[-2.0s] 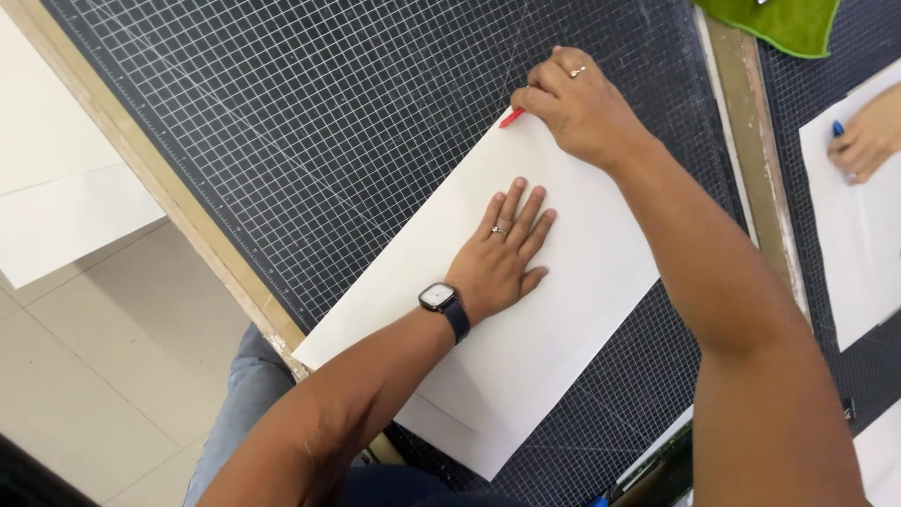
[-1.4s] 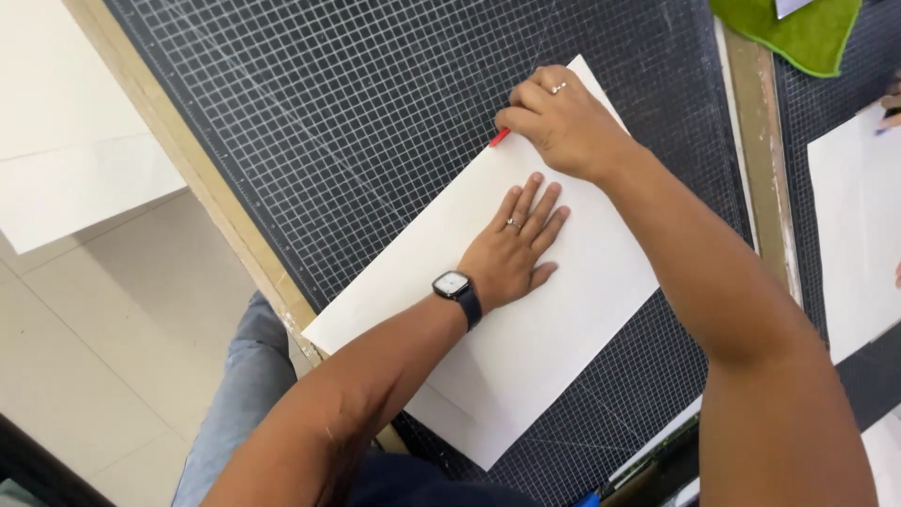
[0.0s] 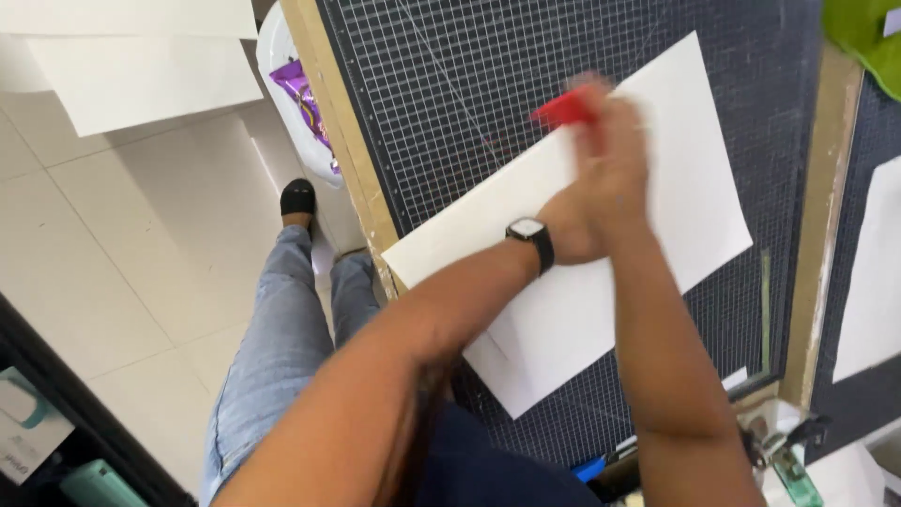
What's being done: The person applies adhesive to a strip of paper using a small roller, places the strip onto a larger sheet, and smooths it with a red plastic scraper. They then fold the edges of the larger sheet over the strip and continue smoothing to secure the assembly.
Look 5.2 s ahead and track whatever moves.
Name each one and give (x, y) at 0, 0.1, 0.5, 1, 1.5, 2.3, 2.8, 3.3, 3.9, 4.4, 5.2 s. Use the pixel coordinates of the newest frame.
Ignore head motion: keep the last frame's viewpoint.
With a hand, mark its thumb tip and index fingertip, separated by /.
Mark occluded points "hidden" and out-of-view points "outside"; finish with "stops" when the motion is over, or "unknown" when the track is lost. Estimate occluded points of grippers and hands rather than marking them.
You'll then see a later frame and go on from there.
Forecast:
red plastic scraper: (569, 110) (674, 139) (574, 146) (566, 141) (476, 229) (456, 231) (458, 233) (643, 101) (629, 328) (726, 266) (596, 410)
left hand: (586, 197)/(622, 178) (589, 263)/(609, 224) (463, 322)/(488, 280) (416, 332)/(451, 289) (388, 331)/(435, 295) (380, 327)/(423, 297) (383, 329)/(428, 297) (388, 330)/(437, 300) (496, 344)/(536, 313) (503, 347)/(548, 311) (509, 344)/(547, 311)
right hand: (565, 157)/(567, 130) (654, 139)/(685, 107) (579, 167)/(578, 138) (563, 167)/(584, 134) (478, 245)/(492, 221) (441, 255)/(460, 225) (453, 249)/(464, 221) (631, 149)/(647, 98) (616, 331)/(635, 309) (701, 275)/(720, 262) (576, 411)/(589, 398)

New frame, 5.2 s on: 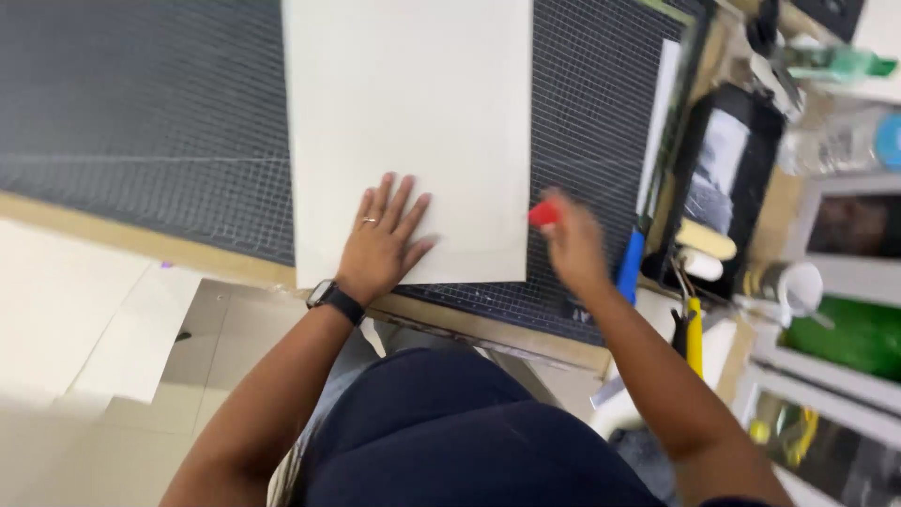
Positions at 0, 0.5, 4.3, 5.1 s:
red plastic scraper: (546, 214) (595, 206) stops
thin white paper sheet: hidden hidden outside (239, 104)
left hand: (433, 245)/(429, 197) (304, 263)/(267, 238) outside (372, 246)/(393, 211)
right hand: (543, 229)/(546, 211) (473, 188)/(483, 153) (269, 197)/(323, 176) (423, 270)/(428, 250)

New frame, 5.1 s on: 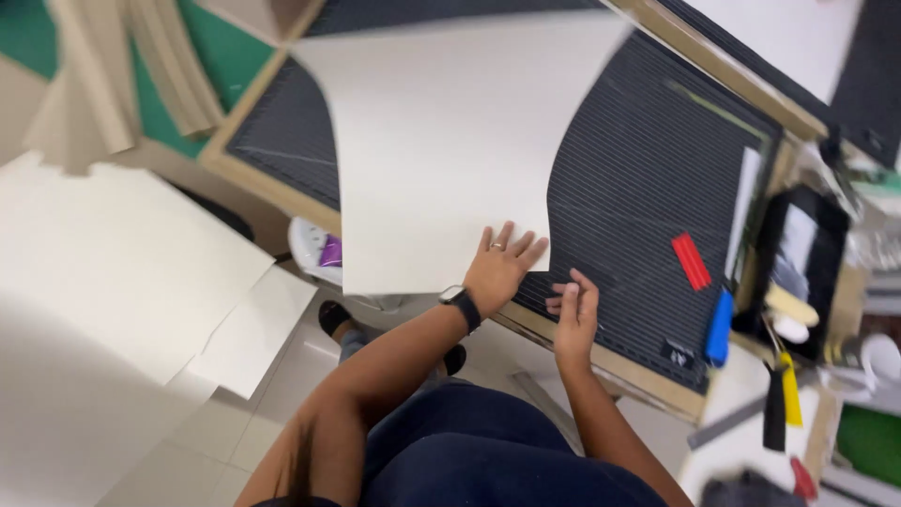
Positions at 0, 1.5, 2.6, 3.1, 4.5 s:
thin white paper sheet: (450, 148) (509, 179) stops
brown cardboard sheet: hidden outside outside outside (555, 153)
left hand: (523, 267)/(546, 241) (640, 450)/(658, 443) outside/(598, 492) outside (490, 161)/(484, 132)
right hand: (577, 286)/(575, 274) outside outside outside (593, 244)/(600, 237)

